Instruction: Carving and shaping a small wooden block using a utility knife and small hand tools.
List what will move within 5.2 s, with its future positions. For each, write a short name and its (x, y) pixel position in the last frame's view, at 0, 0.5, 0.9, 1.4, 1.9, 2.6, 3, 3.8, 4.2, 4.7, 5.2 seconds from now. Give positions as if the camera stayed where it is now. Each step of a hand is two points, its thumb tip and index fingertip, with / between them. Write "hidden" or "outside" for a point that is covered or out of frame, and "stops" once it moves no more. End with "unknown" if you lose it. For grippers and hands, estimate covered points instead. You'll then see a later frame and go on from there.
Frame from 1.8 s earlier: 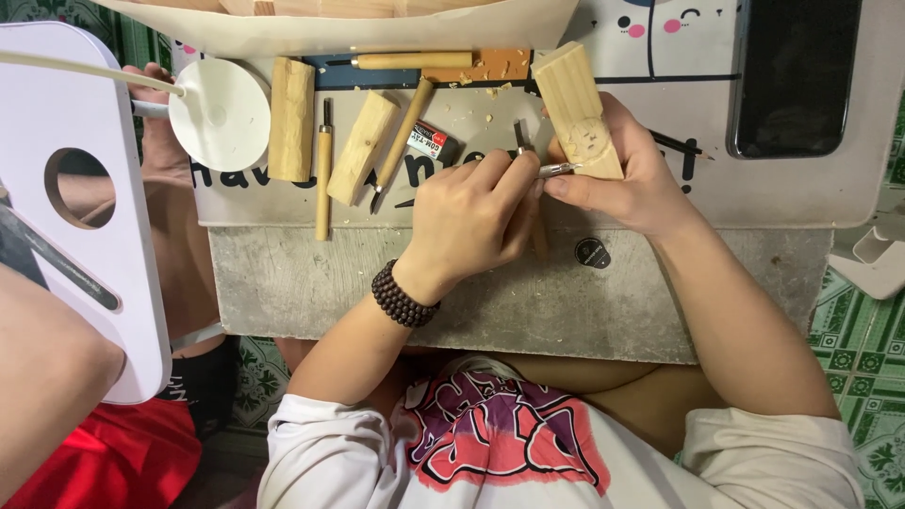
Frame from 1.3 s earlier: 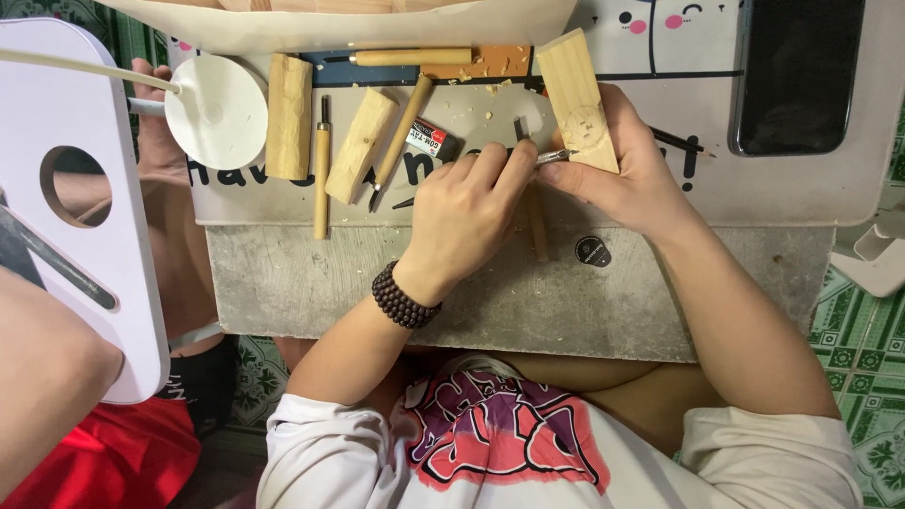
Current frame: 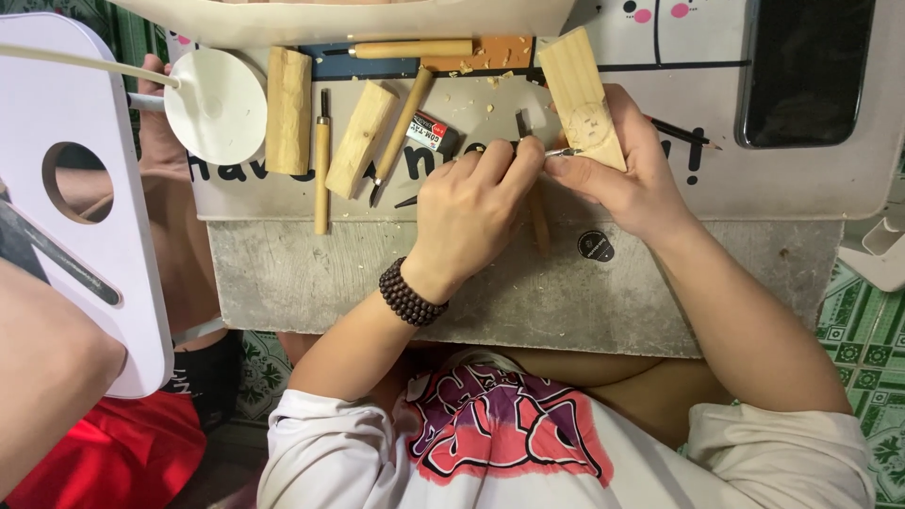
wooden block with carved face: (581, 100) (578, 103) (578, 101) (575, 108) (576, 101) (578, 105) (585, 103) (600, 97) (600, 94) (599, 94) (592, 99)
left hand: (509, 156)/(524, 152) (507, 153)/(523, 151) (518, 154)/(527, 160) (531, 165)/(529, 156) (500, 159)/(527, 147) (510, 164)/(528, 147) (516, 159)/(530, 148) (517, 185)/(541, 158) (525, 182)/(543, 170) (519, 171)/(538, 152) (508, 167)/(526, 148)
right hand: (549, 163)/(562, 108) (549, 163)/(554, 122) (554, 174)/(549, 119) (556, 185)/(544, 112) (544, 169)/(563, 61) (540, 161)/(576, 55) (542, 159)/(592, 53) (548, 154)/(605, 54) (550, 159)/(587, 73) (549, 165)/(590, 70) (543, 163)/(580, 75)

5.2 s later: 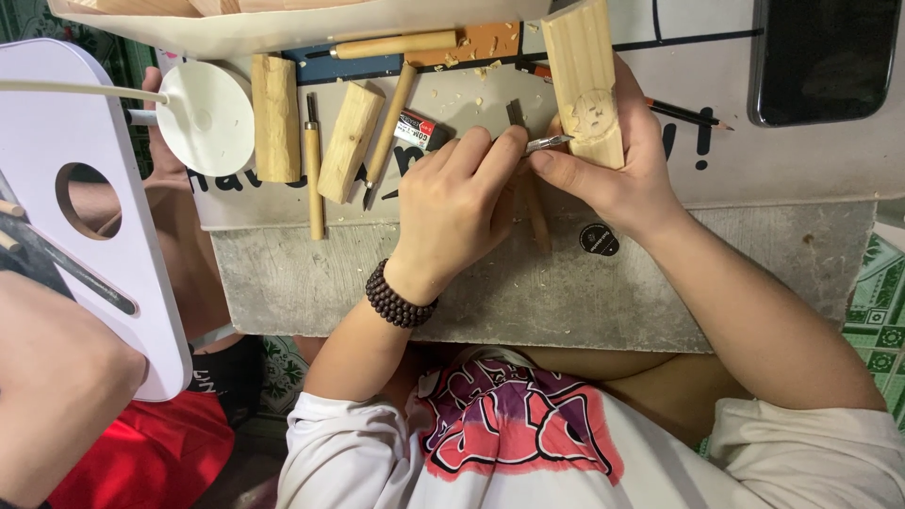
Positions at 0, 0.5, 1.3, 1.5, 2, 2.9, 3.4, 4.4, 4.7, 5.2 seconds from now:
wooden block with carved face: (584, 85) (577, 91) (582, 86) (585, 84) (583, 85) (572, 91) (574, 87) (593, 84) (590, 82) (610, 73)
craft knife with metal collar: (533, 146) (535, 148) (542, 141) (545, 140) (542, 145) (535, 154) (538, 144) (556, 140) (550, 142) (514, 146)
left hand: (499, 162)/(516, 142) (498, 168)/(522, 139) (493, 190)/(528, 137) (495, 191)/(532, 137) (502, 147)/(526, 135) (497, 172)/(523, 140) (506, 159)/(522, 137) (509, 183)/(543, 134) (511, 172)/(540, 131) (542, 168)/(533, 121)
right hand: (534, 156)/(571, 60) (533, 157)/(555, 68) (538, 146)/(558, 66) (535, 142)/(561, 65) (544, 152)/(559, 88) (532, 171)/(551, 56) (536, 151)/(559, 60) (546, 144)/(574, 77) (545, 148)/(578, 65) (609, 106)/(583, 35)

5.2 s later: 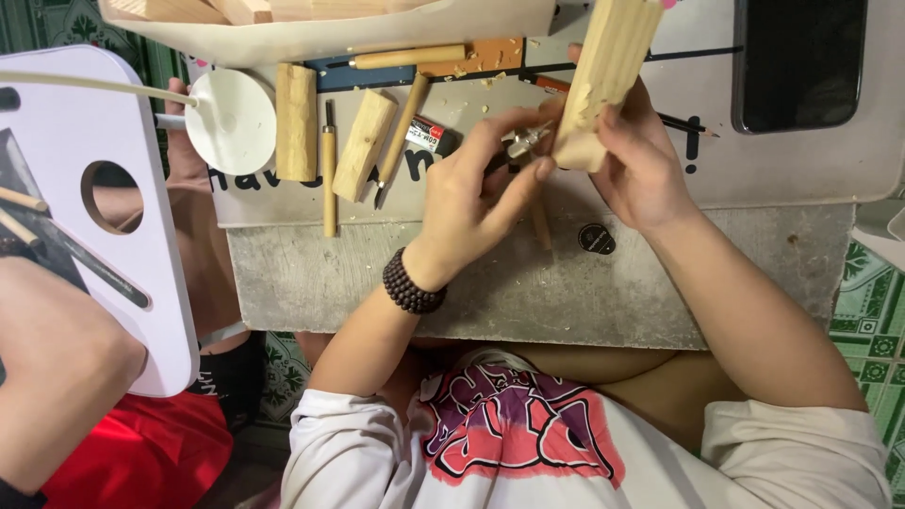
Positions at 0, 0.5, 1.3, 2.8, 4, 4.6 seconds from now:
wooden block with carved face: (604, 82) (576, 100) (559, 111) (608, 91) (603, 96) (589, 99)
craft knife with metal collar: (518, 146) (519, 171) (516, 177) (536, 151) (557, 147) (566, 146)
left hand: (543, 165)/(535, 123) (516, 170)/(531, 135) (536, 166)/(518, 152) (528, 162)/(517, 168) (507, 163)/(524, 158) (510, 155)/(528, 143)
right hand: (604, 111)/(580, 49) (553, 172)/(564, 85) (555, 157)/(553, 86) (555, 161)/(572, 69) (550, 150)/(631, 39) (547, 150)/(580, 64)

